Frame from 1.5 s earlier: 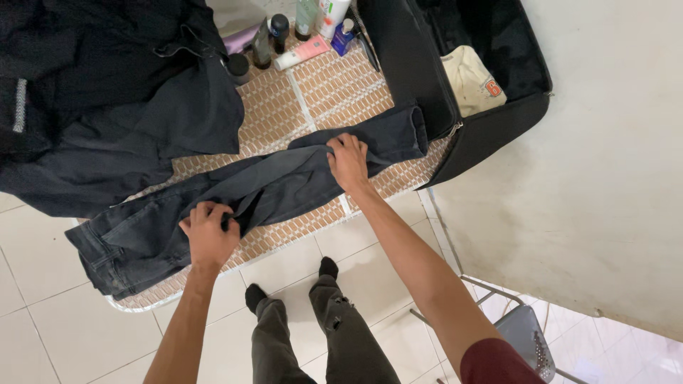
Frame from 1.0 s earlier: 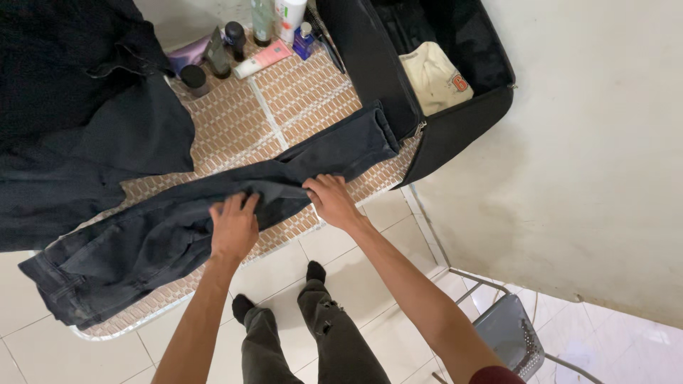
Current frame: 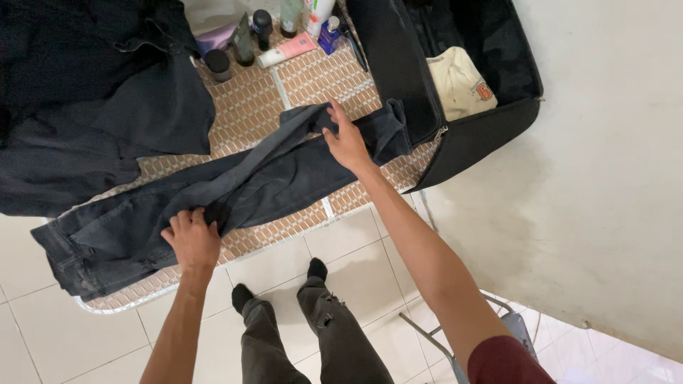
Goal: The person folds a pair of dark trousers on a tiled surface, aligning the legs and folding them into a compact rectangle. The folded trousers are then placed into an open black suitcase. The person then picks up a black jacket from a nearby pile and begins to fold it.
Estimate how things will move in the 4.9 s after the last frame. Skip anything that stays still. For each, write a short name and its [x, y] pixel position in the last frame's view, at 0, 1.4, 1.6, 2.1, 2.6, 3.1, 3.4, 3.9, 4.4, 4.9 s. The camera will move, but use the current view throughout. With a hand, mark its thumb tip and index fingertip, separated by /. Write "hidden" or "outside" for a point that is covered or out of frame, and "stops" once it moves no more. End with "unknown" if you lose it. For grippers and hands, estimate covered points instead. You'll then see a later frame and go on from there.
dark grey trousers: [235, 190] [236, 188] [237, 186] [244, 192] [240, 186] [236, 183] [234, 188] [233, 185] [233, 185] [247, 183]
left hand: [213, 225]/[201, 211] [224, 241]/[225, 221] [260, 207]/[259, 186] [311, 174]/[303, 157] [261, 166]/[263, 155] [246, 179]/[249, 166] [271, 170]/[265, 147] [251, 159]/[245, 153] [235, 160]/[229, 159] [305, 184]/[304, 177]
right hand: [325, 130]/[332, 97] [290, 145]/[299, 143] [296, 169]/[306, 163] [332, 178]/[341, 160] [367, 122]/[367, 120] [350, 92]/[350, 89] [366, 129]/[369, 116] [350, 120]/[345, 103] [371, 106]/[363, 101] [387, 91]/[383, 80]

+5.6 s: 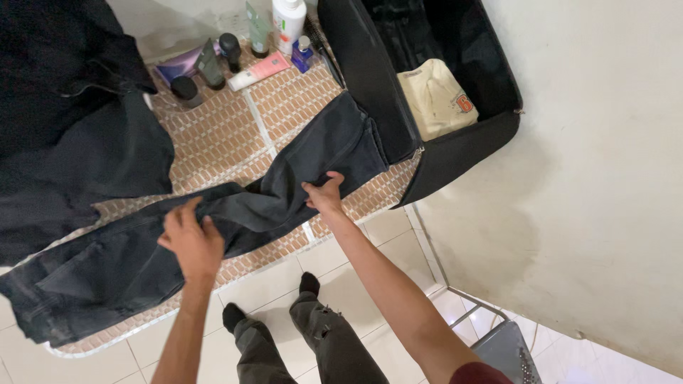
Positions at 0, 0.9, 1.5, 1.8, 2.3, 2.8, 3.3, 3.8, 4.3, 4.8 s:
dark grey trousers: [208, 222] [208, 229] [210, 228] [211, 220] [211, 223] [212, 222] [184, 241] [185, 243] [187, 239] [175, 233]
left hand: [209, 221]/[200, 201] [209, 213]/[209, 202] [197, 210]/[195, 205] [197, 206]/[194, 202] [181, 271]/[178, 250] [114, 314]/[118, 291] [59, 325]/[72, 304] [166, 307]/[174, 288] [203, 268]/[209, 246] [164, 256]/[173, 242]
right hand: [305, 183]/[329, 173] [306, 175]/[298, 161] [300, 166]/[301, 156] [296, 150]/[296, 140] [258, 227]/[254, 210] [236, 242]/[234, 242] [207, 257]/[204, 255] [194, 254]/[194, 251] [301, 205]/[313, 189] [275, 155]/[283, 131]

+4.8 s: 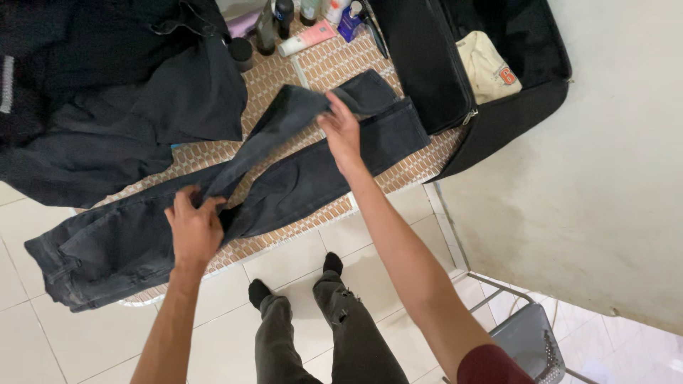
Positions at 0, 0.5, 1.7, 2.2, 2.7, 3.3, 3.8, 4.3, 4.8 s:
left hand: [211, 212]/[220, 199] [256, 211]/[261, 196] [289, 223]/[292, 215] [312, 197]/[302, 170] [324, 164]/[319, 146] [343, 192]/[353, 179] [302, 197]/[295, 180] [310, 210]/[297, 195] [285, 200]/[281, 191]
right hand: [319, 121]/[327, 98] [330, 163]/[330, 148] [365, 182]/[363, 178] [364, 165]/[363, 159] [373, 157]/[372, 148] [371, 150]/[380, 140] [383, 142]/[387, 111] [396, 153]/[404, 144] [393, 166]/[410, 145]

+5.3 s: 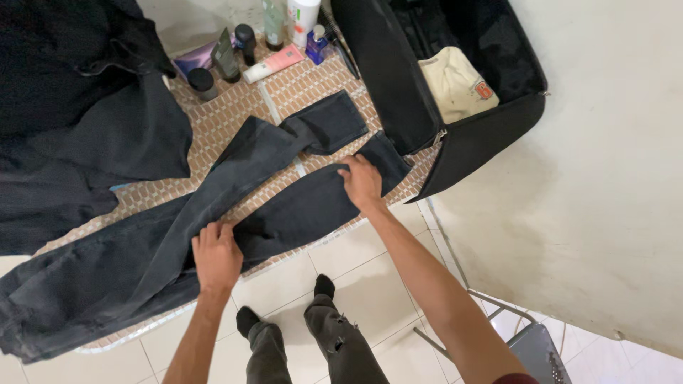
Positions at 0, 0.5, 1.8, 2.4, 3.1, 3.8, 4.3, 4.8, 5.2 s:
left hand: [231, 237]/[235, 224] [232, 250]/[229, 236] [255, 243]/[255, 226] [265, 256]/[266, 245] [274, 237]/[262, 211] [277, 242]/[258, 215] [286, 237]/[281, 219] [323, 218]/[329, 202] [314, 223]/[316, 214]
right hand: [342, 171]/[342, 163] [320, 200]/[322, 191] [340, 181]/[343, 172] [386, 178]/[394, 170] [347, 175]/[356, 158] [342, 174]/[343, 161] [359, 189]/[360, 174] [386, 183]/[398, 178] [387, 176]/[394, 178]

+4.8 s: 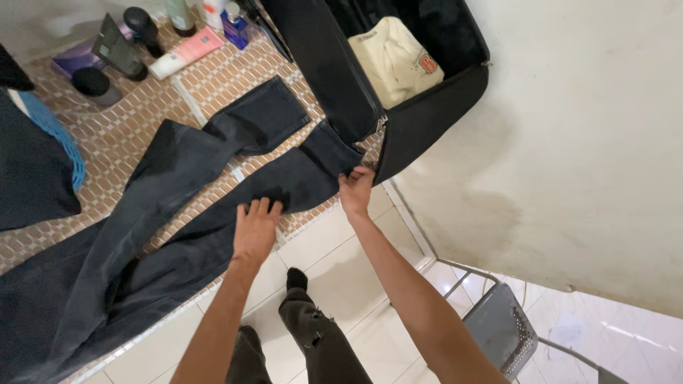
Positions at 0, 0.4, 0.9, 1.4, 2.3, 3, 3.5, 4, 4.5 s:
dark grey trousers: [112, 254] [117, 250] [120, 245] [129, 240] [163, 235] [198, 230] [186, 232] [162, 237] [123, 258]
left hand: [272, 220]/[277, 201] [258, 229]/[260, 219] [279, 201]/[274, 186] [283, 203]/[276, 182] [340, 148]/[337, 121] [378, 133]/[369, 131] [365, 130]/[363, 127] [260, 168]/[274, 151] [160, 237]/[167, 223]
right hand: [341, 173]/[353, 166] [342, 165]/[350, 165] [340, 167]/[348, 167] [337, 161]/[339, 171] [355, 175]/[364, 168] [410, 153]/[419, 175] [398, 157]/[407, 156] [385, 133]/[390, 120] [346, 136]/[347, 113]

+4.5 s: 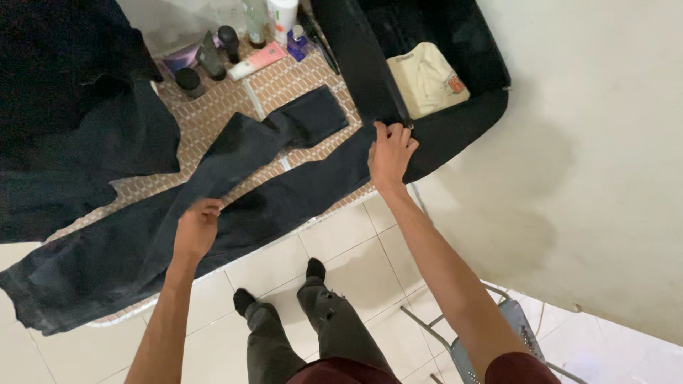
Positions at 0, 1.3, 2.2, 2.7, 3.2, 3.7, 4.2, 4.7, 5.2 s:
dark grey trousers: [184, 226] [204, 229] [228, 212] [220, 212] [222, 215] [242, 212] [262, 203] [268, 202] [280, 195]
left hand: [210, 214]/[217, 203] [204, 269]/[208, 261] [301, 162]/[290, 144] [292, 167]/[287, 168] [283, 192]/[286, 175] [328, 175]/[329, 160] [357, 158]/[364, 133] [364, 156]/[364, 138] [376, 144]/[379, 135]
right hand: [372, 143]/[375, 124] [308, 185]/[317, 156] [336, 161]/[346, 146] [342, 147]/[348, 145] [352, 164]/[365, 143] [382, 173]/[391, 172] [386, 179]/[387, 171] [388, 179]/[394, 174] [399, 168]/[418, 163]

